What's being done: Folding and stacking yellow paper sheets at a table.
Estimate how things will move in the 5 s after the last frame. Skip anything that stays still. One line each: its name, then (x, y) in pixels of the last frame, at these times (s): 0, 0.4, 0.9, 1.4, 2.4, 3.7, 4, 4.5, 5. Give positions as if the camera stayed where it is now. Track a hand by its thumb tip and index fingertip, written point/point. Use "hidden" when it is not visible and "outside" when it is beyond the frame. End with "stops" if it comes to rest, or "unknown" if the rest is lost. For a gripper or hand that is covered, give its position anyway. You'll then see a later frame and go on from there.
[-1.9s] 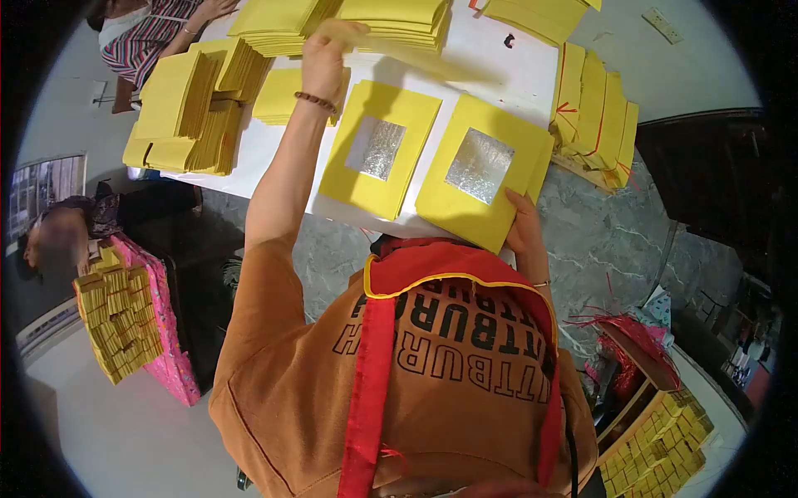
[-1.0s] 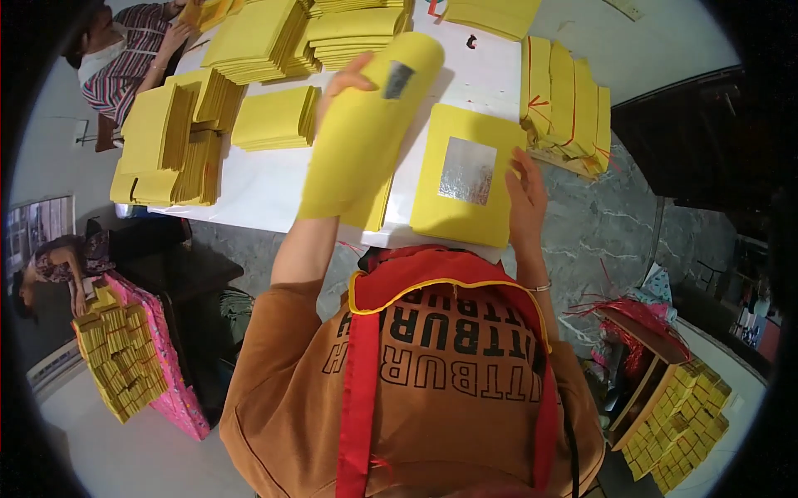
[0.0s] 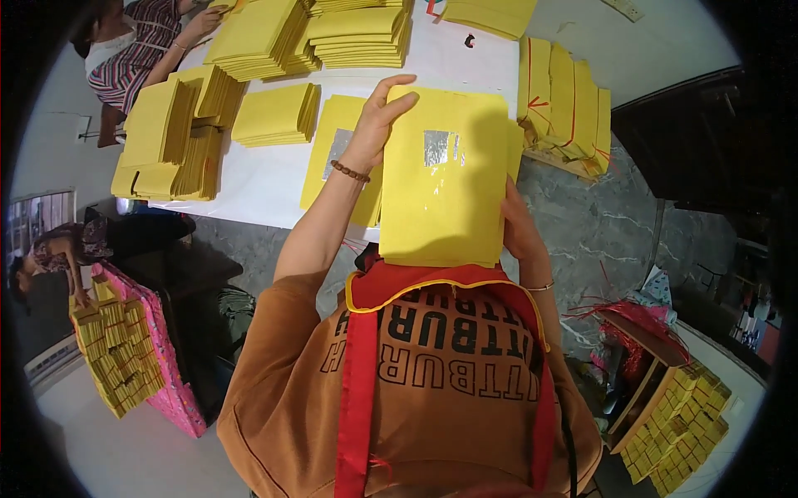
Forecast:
yellow paper sheets with small torn foil patch: (444, 174) (446, 184) (454, 185) (449, 187) (493, 171) (466, 204) (498, 170) hidden hidden
stack of yellow paper sheets with large silver foil square: (337, 153) (337, 153) (337, 153) (337, 153) (337, 153) (439, 150) (462, 159) (462, 155) (451, 163)
left hand: (411, 100)/(412, 83) (418, 117)/(422, 95) (440, 120)/(446, 108) (401, 157)/(407, 134) (402, 157)/(405, 140) (434, 176)/(443, 150) (467, 186)/(483, 161) (471, 185)/(475, 157) (438, 167)/(449, 149)
right hand: (500, 192)/(491, 166) (497, 185)/(471, 179) (543, 125)/(502, 100) (525, 137)/(504, 128) (529, 178)/(506, 165) (490, 174)/(470, 169) (505, 168)/(470, 156) (492, 164)/(462, 152) (493, 158)/(461, 148)

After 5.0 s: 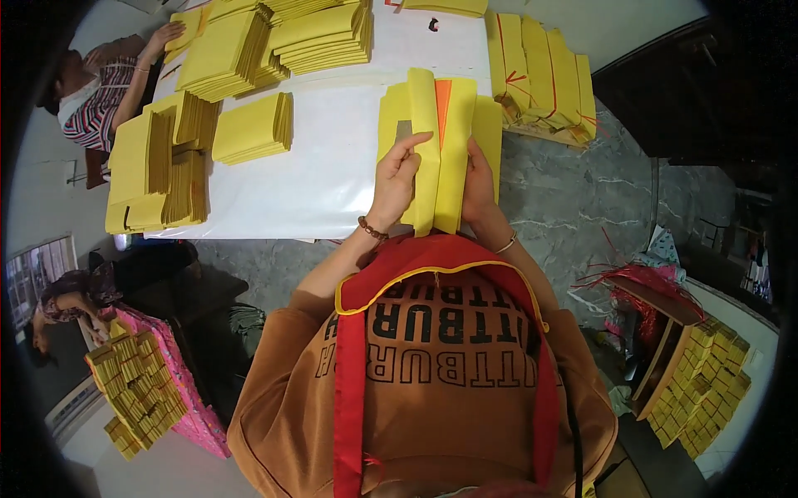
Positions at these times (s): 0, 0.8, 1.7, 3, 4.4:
stack of yellow paper sheets with large silver foil square: (425, 149) (333, 149) (426, 145) (471, 162) (466, 110)
left hand: (418, 156)/(427, 136) (330, 158)/(333, 123) (368, 129)/(364, 116) (413, 186)/(402, 131) (413, 161)/(415, 140)
right hand: (472, 138)/(439, 133) (469, 151)/(443, 146) (476, 146)/(455, 143) (511, 196)/(520, 154) (534, 145)/(517, 117)

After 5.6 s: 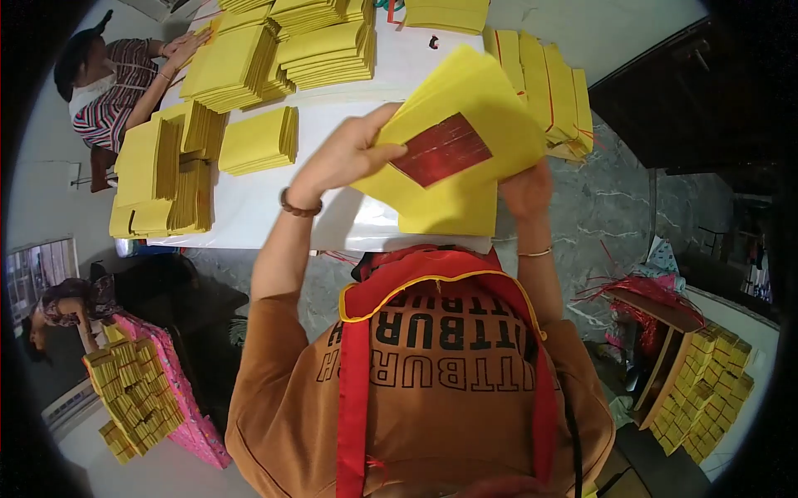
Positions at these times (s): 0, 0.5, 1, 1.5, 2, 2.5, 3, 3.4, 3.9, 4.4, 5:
stack of yellow paper sheets with large silver foil square: (446, 143) (458, 163) (456, 157) (445, 151) (441, 152) (459, 123) (519, 159) (462, 137) (436, 168) (442, 183) (438, 179)
left hand: (406, 150)/(413, 106) (406, 160)/(439, 114) (408, 160)/(410, 130) (400, 147)/(402, 133) (396, 156)/(400, 141) (400, 149)/(402, 134) (461, 221)/(486, 196) (464, 183)/(449, 132) (408, 166)/(402, 133) (413, 174)/(421, 156) (414, 180)/(421, 166)
right hand: (540, 152)/(517, 130) (508, 172)/(512, 154) (537, 158)/(535, 137) (530, 147)/(521, 143) (514, 144)/(516, 133) (561, 128)/(556, 117) (523, 136)/(484, 111) (486, 115)/(506, 99) (478, 149)/(480, 126) (478, 177)/(471, 156) (491, 133)/(485, 108)

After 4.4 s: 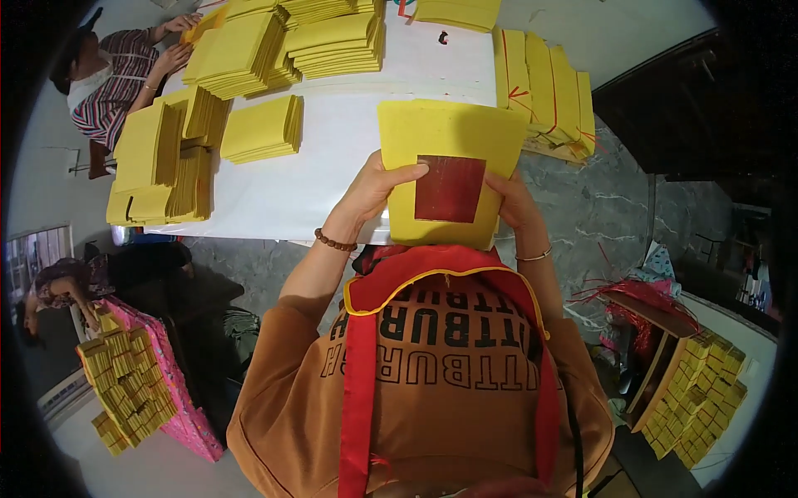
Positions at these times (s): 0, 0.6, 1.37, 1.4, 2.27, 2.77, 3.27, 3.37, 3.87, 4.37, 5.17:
stack of yellow paper sheets with large silver foil square: (449, 178) (446, 173) (455, 142) (457, 142) (451, 155) (449, 157) stops
left hand: (422, 167)/(429, 149) (421, 174)/(429, 159) (478, 169)/(476, 132) (479, 171)/(476, 133) (475, 175)/(469, 160) (490, 185)/(472, 151) (490, 185)/(472, 149) (491, 186)/(473, 148) (486, 185)/(473, 151) (477, 181)/(471, 159) (465, 174)/(467, 179)
right hand: (485, 174)/(479, 152) (501, 130)/(495, 106) (484, 147)/(458, 132) (483, 149)/(460, 135) (491, 141)/(489, 127) (506, 142)/(486, 129) (503, 152)/(481, 139) (503, 152)/(480, 140) (497, 136)/(476, 128) (503, 144)/(484, 130) (498, 156)/(482, 143)

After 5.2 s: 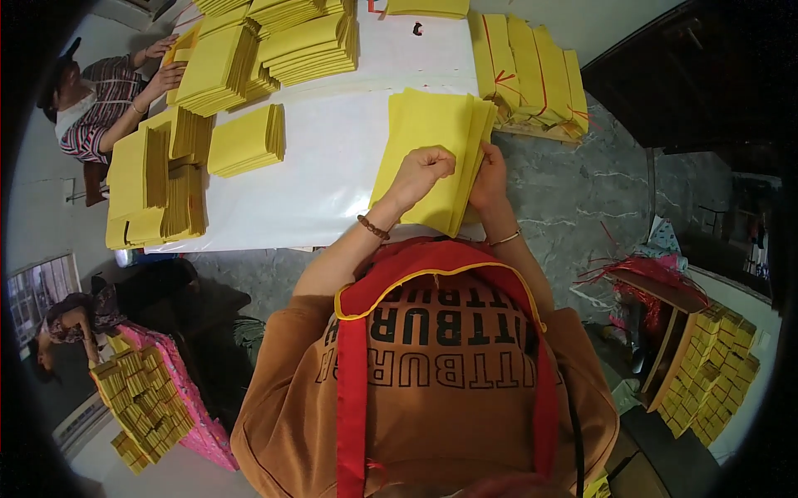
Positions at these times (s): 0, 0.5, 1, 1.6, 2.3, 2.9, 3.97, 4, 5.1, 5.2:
left hand: (451, 165)/(454, 170) (447, 161)/(446, 162) (442, 163)/(448, 158) (446, 166)/(455, 157) (449, 161)/(443, 163) (448, 163)/(446, 147) (465, 179)/(445, 137) (465, 178)/(445, 137) (425, 147)/(420, 125) (436, 153)/(430, 132)
right hand: (484, 143)/(466, 132) (480, 149)/(464, 135) (477, 153)/(462, 139) (467, 159)/(455, 143) (485, 141)/(461, 132) unknown

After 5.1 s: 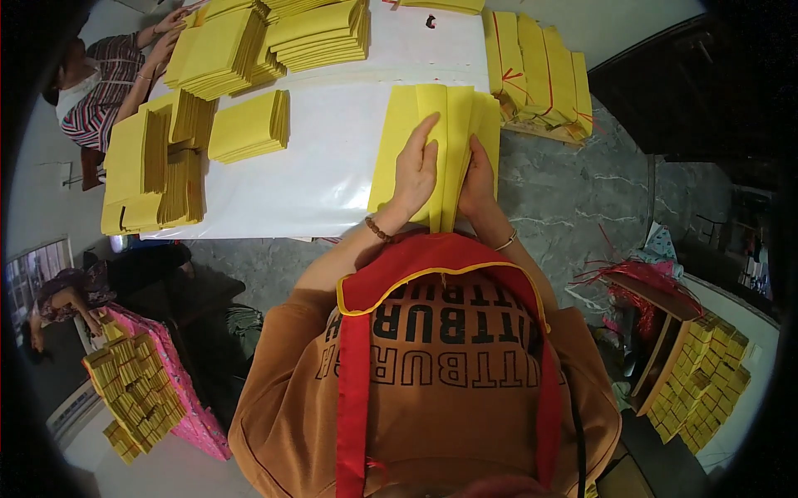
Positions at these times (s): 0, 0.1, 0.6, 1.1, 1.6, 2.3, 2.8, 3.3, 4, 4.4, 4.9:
left hand: (434, 141)/(430, 119) (445, 148)/(439, 126) (439, 147)/(435, 139) (451, 150)/(441, 125) (456, 154)/(438, 129) (430, 139)/(429, 140) (444, 143)/(432, 121) (447, 147)/(435, 122) (446, 149)/(436, 125) (437, 142)/(436, 139) (447, 143)/(440, 137)
right hand: (474, 137)/(450, 127) (471, 137)/(449, 129) (469, 137)/(448, 129) (472, 137)/(449, 126) (465, 136)/(446, 126) (466, 133)/(445, 123) (448, 134)/(439, 117) (461, 132)/(445, 115) (462, 134)/(444, 120) (463, 134)/(442, 124) (456, 134)/(442, 125)

